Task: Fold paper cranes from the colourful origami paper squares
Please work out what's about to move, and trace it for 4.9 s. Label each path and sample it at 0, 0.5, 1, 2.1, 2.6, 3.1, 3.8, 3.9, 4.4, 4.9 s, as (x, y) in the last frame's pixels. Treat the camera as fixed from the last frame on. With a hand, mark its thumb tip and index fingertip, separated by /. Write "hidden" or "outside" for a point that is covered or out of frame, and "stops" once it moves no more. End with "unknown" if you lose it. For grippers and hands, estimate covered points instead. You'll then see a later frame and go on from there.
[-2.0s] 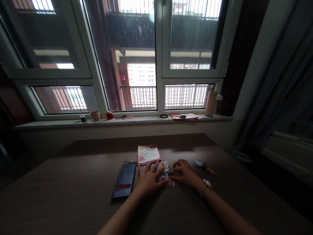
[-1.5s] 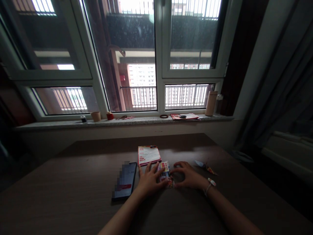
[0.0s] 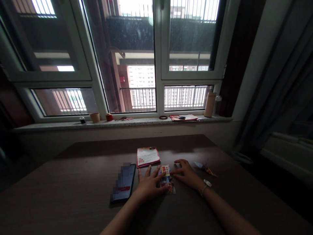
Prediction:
right hand: (174, 175)/(170, 173) (173, 171)/(171, 167) (172, 177)/(169, 174) (171, 175)/(169, 169) (170, 174)/(169, 165) (170, 173)/(170, 164) (171, 172)/(170, 164) (171, 173)/(170, 165) (170, 179)/(168, 173) (170, 176)/(169, 166)

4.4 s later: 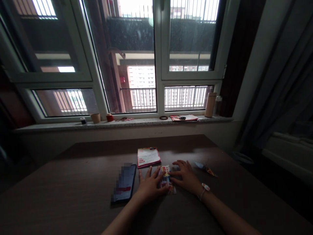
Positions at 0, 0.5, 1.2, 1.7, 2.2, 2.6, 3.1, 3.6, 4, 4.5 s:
right hand: (171, 179)/(168, 174) (171, 177)/(170, 167) (172, 170)/(170, 164) (172, 175)/(169, 171) (171, 178)/(170, 169) (172, 181)/(168, 172) (174, 192)/(169, 175) (175, 198)/(168, 174) (173, 187)/(169, 176) (171, 176)/(169, 168)

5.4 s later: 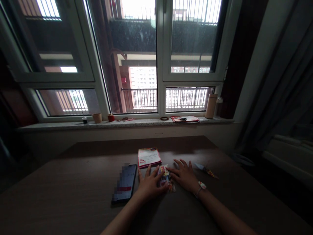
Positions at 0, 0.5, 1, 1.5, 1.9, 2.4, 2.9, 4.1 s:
left hand: (169, 185)/(165, 171) (168, 186)/(165, 171) (163, 180)/(164, 175) (164, 183)/(163, 174) (163, 183)/(163, 173) (163, 185)/(163, 173) (163, 182)/(162, 173) (161, 180)/(159, 173)
right hand: (170, 174)/(168, 168) (171, 174)/(169, 167) (176, 175)/(176, 175) (171, 177)/(172, 173) (176, 173)/(172, 170) (180, 172)/(173, 170) (183, 174)/(174, 171) (179, 174)/(178, 168)

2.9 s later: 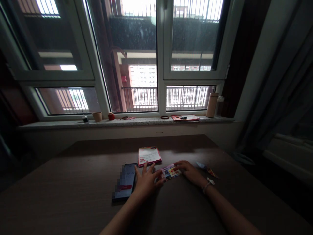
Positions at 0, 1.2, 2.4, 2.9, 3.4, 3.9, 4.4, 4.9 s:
left hand: (164, 181)/(163, 172) (161, 179)/(160, 171) (159, 175)/(159, 173) (163, 181)/(161, 172) (167, 185)/(166, 176) (166, 191)/(168, 181) (168, 189)/(168, 180) (168, 186)/(168, 182)
right hand: (184, 172)/(174, 170) (179, 173)/(178, 167) (178, 176)/(180, 176) (182, 182)/(175, 172) (186, 173)/(177, 169) (182, 180)/(173, 169) (179, 179)/(173, 176) (178, 194)/(171, 178)

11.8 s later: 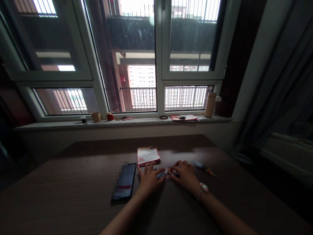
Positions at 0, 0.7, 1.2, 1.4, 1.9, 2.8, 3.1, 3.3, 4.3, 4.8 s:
left hand: (165, 177)/(165, 169) (167, 178)/(165, 170) (167, 179)/(164, 170) (168, 180)/(165, 169) (168, 179)/(164, 169) (169, 178)/(164, 170) (169, 178)/(165, 169) (169, 178)/(165, 169) (165, 183)/(165, 173) (167, 183)/(167, 174)

